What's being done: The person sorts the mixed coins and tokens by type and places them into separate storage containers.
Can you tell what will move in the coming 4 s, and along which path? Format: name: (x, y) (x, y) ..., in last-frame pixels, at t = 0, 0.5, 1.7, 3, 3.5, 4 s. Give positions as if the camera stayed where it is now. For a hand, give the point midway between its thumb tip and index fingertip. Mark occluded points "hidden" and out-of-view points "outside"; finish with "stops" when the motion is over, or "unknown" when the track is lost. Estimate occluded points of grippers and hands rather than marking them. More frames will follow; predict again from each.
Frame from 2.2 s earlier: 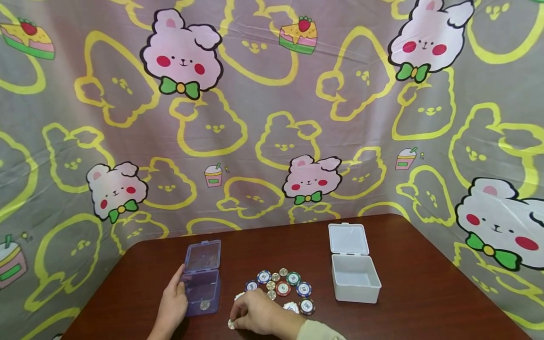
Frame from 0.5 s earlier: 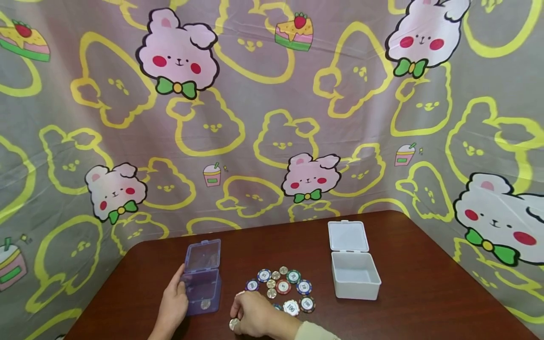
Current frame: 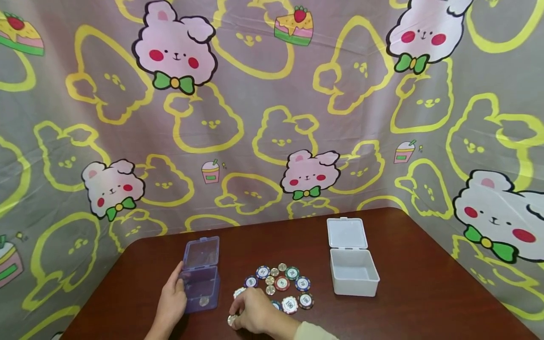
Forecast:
silver coin: (232, 320) (232, 321) (232, 322) (212, 285) (206, 280) (209, 294)
right hand: (229, 324) (232, 322) (231, 324) (212, 287) (207, 283) (212, 277)

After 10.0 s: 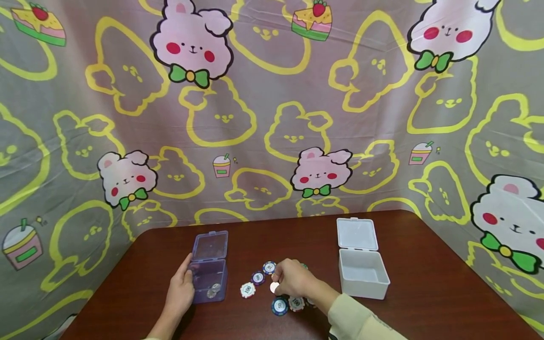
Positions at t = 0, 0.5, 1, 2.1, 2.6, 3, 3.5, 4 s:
silver coin: (275, 287) (274, 289) (256, 285) (214, 273) (218, 286) stops
right hand: (275, 290) (275, 289) (257, 286) (215, 275) (217, 275) (237, 279) (268, 277) (274, 278)

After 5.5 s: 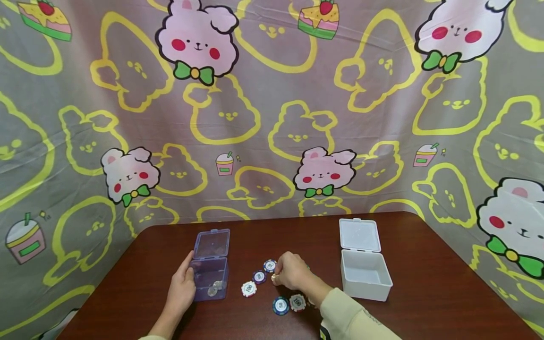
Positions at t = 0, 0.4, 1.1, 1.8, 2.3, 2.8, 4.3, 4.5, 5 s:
pale gold coin: (275, 277) (274, 277) (275, 279) (256, 275) (233, 271) (221, 268) (223, 275) stops
right hand: (275, 281) (276, 281) (274, 280) (254, 274) (232, 269) (219, 268) (278, 266) stops

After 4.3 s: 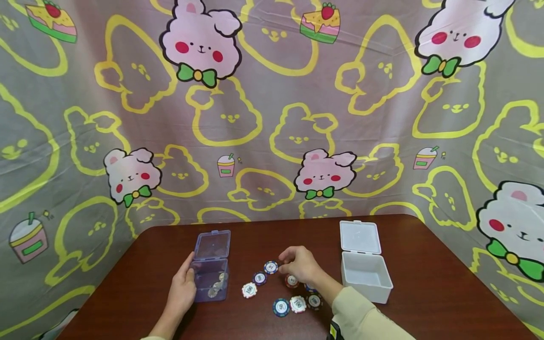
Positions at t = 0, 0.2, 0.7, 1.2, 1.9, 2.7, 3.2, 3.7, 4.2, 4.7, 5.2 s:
silver coin: (282, 269) (282, 270) (283, 269) (283, 269) (284, 268) (282, 269) (265, 272) (245, 274) (225, 274) (222, 276) (211, 276)
right hand: (279, 267) (280, 268) (281, 268) (281, 269) (284, 269) (282, 269) (265, 271) (245, 273) (228, 273) (223, 273) (235, 274)

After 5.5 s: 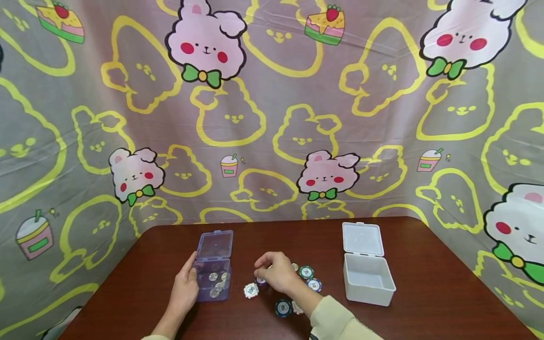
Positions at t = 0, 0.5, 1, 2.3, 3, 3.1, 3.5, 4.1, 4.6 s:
silver coin: (294, 267) (294, 267) (294, 267) (294, 268) (295, 268) (294, 268) (293, 267) (267, 272) (238, 275)
right hand: (255, 273) (281, 265) (291, 264) (294, 269) (293, 268) (293, 267) (290, 267) (266, 273) (237, 274)

